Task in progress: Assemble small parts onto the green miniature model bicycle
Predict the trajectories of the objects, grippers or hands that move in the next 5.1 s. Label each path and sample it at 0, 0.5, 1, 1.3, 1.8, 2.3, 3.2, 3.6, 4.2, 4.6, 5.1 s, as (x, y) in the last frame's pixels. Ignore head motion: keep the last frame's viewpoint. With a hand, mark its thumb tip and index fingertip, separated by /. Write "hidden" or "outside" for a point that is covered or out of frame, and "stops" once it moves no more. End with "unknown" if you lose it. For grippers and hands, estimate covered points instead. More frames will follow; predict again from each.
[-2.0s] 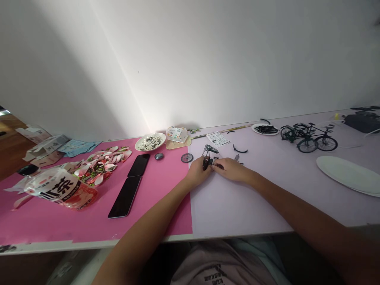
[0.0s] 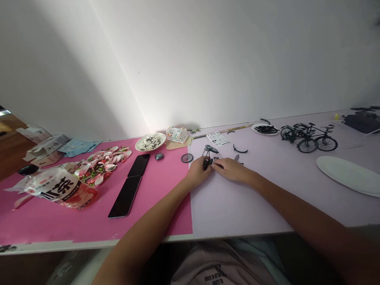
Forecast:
small dark-handled screwdriver: (218, 165) (220, 163) (220, 161) (221, 161) (220, 163) (218, 159) (232, 147) (231, 151) (238, 147) (241, 150) (230, 154)
right hand: (213, 167)/(218, 173) (215, 164)/(216, 167) (214, 163)/(217, 167) (214, 162)/(218, 168) (215, 164)/(216, 164) (214, 161)/(218, 166) (225, 146)/(231, 149) (221, 145)/(220, 140) (229, 146)/(229, 133) (231, 147)/(230, 143) (230, 144)/(225, 149)

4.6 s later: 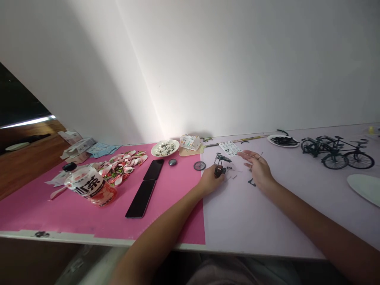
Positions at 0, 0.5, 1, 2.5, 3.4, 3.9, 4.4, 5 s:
small dark-handled screwdriver: (256, 161) (245, 164) (239, 162) (235, 167) (237, 168) (237, 167) (236, 168) (235, 170)
left hand: (224, 176)/(222, 170) (224, 176)/(223, 170) (223, 170)/(221, 163) (225, 173)/(221, 167) (227, 174)/(223, 169) (230, 171)/(224, 169) (224, 166)/(222, 168) (223, 164)/(220, 167)
right hand: (246, 156)/(245, 153) (245, 153)/(239, 158) (236, 160)/(228, 160) (227, 168)/(230, 168) stops

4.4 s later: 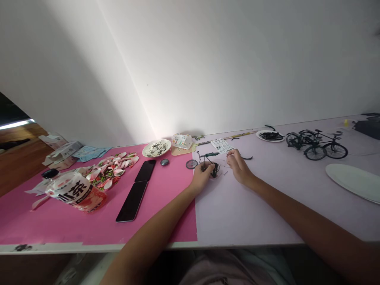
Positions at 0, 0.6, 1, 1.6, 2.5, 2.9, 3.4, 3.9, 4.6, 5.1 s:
small dark-handled screwdriver: (227, 165) (226, 166) (226, 167) (220, 165) (219, 165) (218, 163) (222, 163) (223, 157) (223, 159) (239, 152)
left hand: (216, 163)/(214, 166) (214, 162)/(212, 164) (215, 163)/(213, 165) (214, 163)/(211, 159) (215, 165)/(214, 158) (213, 162)/(210, 157) (212, 163)/(212, 158) (214, 163)/(210, 157) (216, 166)/(212, 161) (215, 166)/(212, 162)

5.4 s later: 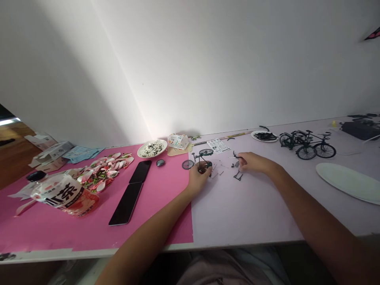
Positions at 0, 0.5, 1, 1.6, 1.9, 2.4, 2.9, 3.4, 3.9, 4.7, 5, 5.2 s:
small dark-handled screwdriver: (237, 157) (232, 151) (224, 158) (225, 157) (225, 157) (235, 152) (239, 160) hidden hidden (228, 162) stops
left hand: (213, 167)/(209, 164) (214, 169)/(211, 166) (219, 174)/(214, 166) (219, 173)/(216, 167) stops
right hand: (242, 170)/(244, 165) (230, 163)/(235, 161) (217, 167)/(223, 166) (217, 167)/(228, 163) (216, 164)/(227, 163) (231, 149)/(230, 153) (234, 165)/(234, 166) (224, 163)/(220, 160) (224, 163)/(218, 163) (223, 164)/(223, 165) stops

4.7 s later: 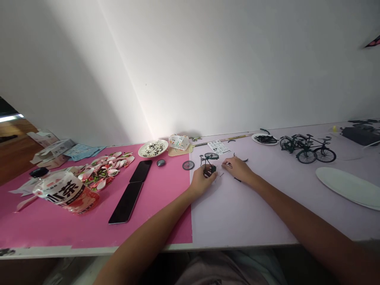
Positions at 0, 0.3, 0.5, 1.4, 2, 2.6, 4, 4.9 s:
right hand: (223, 165)/(223, 166) (222, 166)/(222, 168) (223, 167)/(222, 168) (216, 164)/(216, 165) (216, 166)/(215, 167) (215, 166)/(216, 164) (217, 165)/(218, 167) (217, 167)/(221, 170)

